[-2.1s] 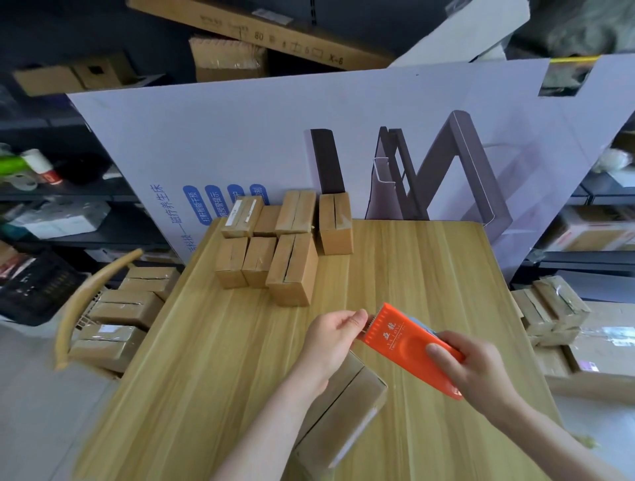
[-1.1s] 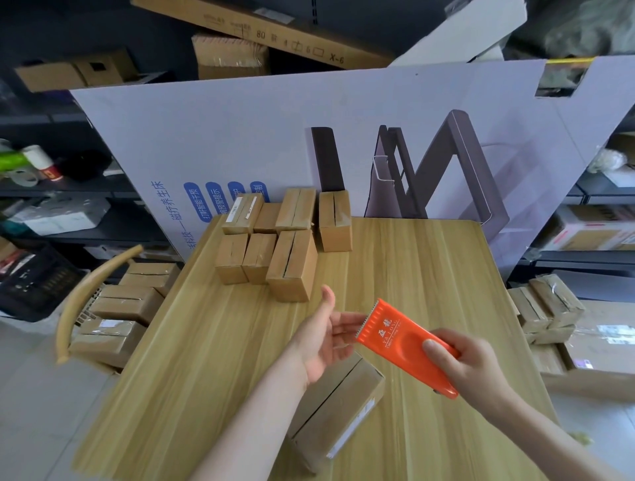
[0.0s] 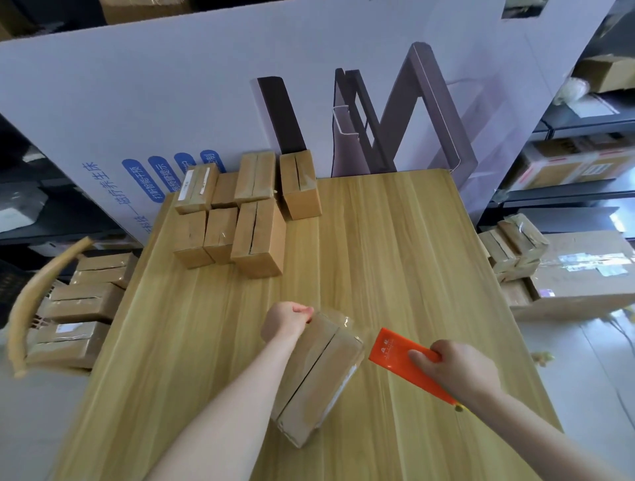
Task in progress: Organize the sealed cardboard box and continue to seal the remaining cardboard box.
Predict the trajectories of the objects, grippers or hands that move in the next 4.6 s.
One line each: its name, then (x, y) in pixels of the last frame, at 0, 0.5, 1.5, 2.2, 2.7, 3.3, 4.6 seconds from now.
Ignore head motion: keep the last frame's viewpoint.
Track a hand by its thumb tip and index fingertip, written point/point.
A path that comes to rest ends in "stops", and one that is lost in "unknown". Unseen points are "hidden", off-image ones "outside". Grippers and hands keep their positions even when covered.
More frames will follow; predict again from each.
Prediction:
orange tape dispenser with tape roll: (412, 365) (390, 346) (392, 310) (392, 307) (390, 311) (394, 313) (346, 323)
taped cardboard box with white side label: (317, 377) (318, 384) (364, 353) (368, 352) (359, 354) (357, 358) (281, 378)
left hand: (311, 307)/(310, 314) (321, 322)/(317, 337) (318, 330)/(310, 305) (336, 311)/(340, 299) (303, 299)/(303, 298) (312, 348)/(318, 355) (296, 287)/(299, 290)
right hand: (412, 346)/(430, 363) (391, 324)/(417, 343) (405, 286)/(405, 322) (403, 281)/(404, 315) (404, 289)/(406, 323) (406, 287)/(409, 323) (353, 315)/(366, 324)

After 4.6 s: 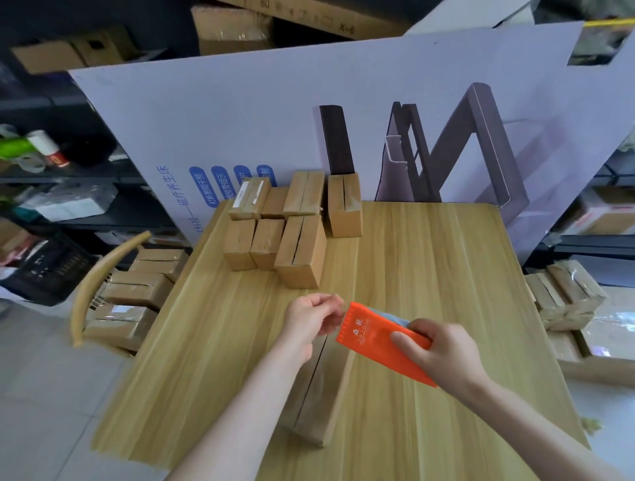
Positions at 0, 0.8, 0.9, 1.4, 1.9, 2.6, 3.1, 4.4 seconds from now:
orange tape dispenser with tape roll: (385, 342) (383, 332) (380, 334) (400, 336) (407, 349) (375, 336) (395, 319) (390, 327)
taped cardboard box with white side label: (319, 389) (319, 389) (319, 389) (319, 389) (319, 389) (319, 380) (360, 361) (352, 361)
left hand: (338, 300)/(342, 304) (322, 277)/(348, 304) (341, 298)/(343, 306) (288, 294)/(293, 291) (299, 314)/(300, 318) (315, 327)/(305, 333) (317, 339)/(306, 350) (315, 341)/(313, 318)
right hand: (393, 335)/(405, 347) (392, 326)/(402, 341) (391, 326)/(401, 340) (408, 325)/(425, 342) (403, 333)/(423, 349) (375, 319)/(395, 331) (405, 303)/(415, 333) (404, 309)/(405, 344)

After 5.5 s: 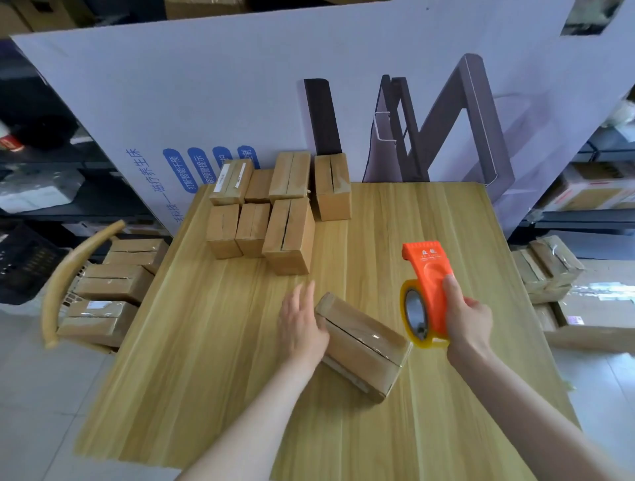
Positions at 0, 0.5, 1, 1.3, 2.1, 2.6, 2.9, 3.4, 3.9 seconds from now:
orange tape dispenser with tape roll: (429, 295) (455, 309) (439, 306) (421, 281) (351, 308) (336, 312) stops
taped cardboard box with white side label: (361, 345) (345, 313) (339, 307) (335, 244) (332, 228) stops
left hand: (321, 320)/(308, 280) (344, 307)/(306, 292) (349, 349)/(347, 320) (365, 265)/(342, 237) (286, 261)/(287, 248) (316, 259)/(308, 253) (315, 255)/(311, 263) (302, 281)/(314, 266) (290, 269)/(294, 253)
right hand: (448, 275)/(442, 305) (479, 290)/(468, 318) (459, 285)/(448, 314) (436, 261)/(430, 288) (349, 321)/(360, 322) (338, 286)/(341, 286) (330, 255)/(327, 238) (301, 252)/(325, 240) (335, 274)/(333, 258)

